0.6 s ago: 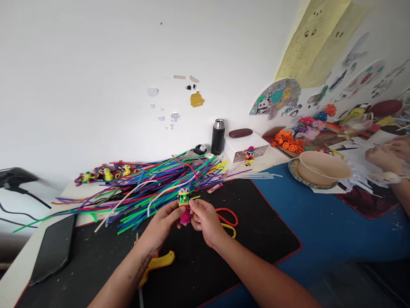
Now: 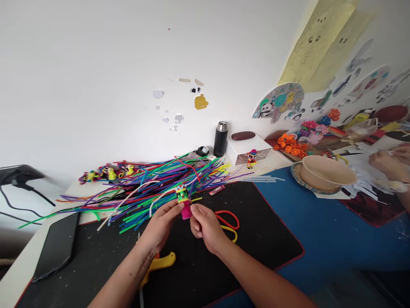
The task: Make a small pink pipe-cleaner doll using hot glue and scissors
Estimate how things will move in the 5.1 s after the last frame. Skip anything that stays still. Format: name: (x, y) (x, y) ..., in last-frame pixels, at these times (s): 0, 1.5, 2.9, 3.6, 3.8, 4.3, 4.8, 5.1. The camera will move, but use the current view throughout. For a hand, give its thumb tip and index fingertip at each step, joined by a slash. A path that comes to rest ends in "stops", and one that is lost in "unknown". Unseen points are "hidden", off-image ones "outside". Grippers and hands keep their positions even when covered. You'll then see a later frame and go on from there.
left hand: (187, 204)/(189, 202) (187, 203)/(190, 208) (187, 204)/(192, 206) (188, 209)/(190, 214) (189, 211)/(191, 217) (190, 212)/(188, 221) (191, 213)/(190, 221) (188, 206)/(188, 213)

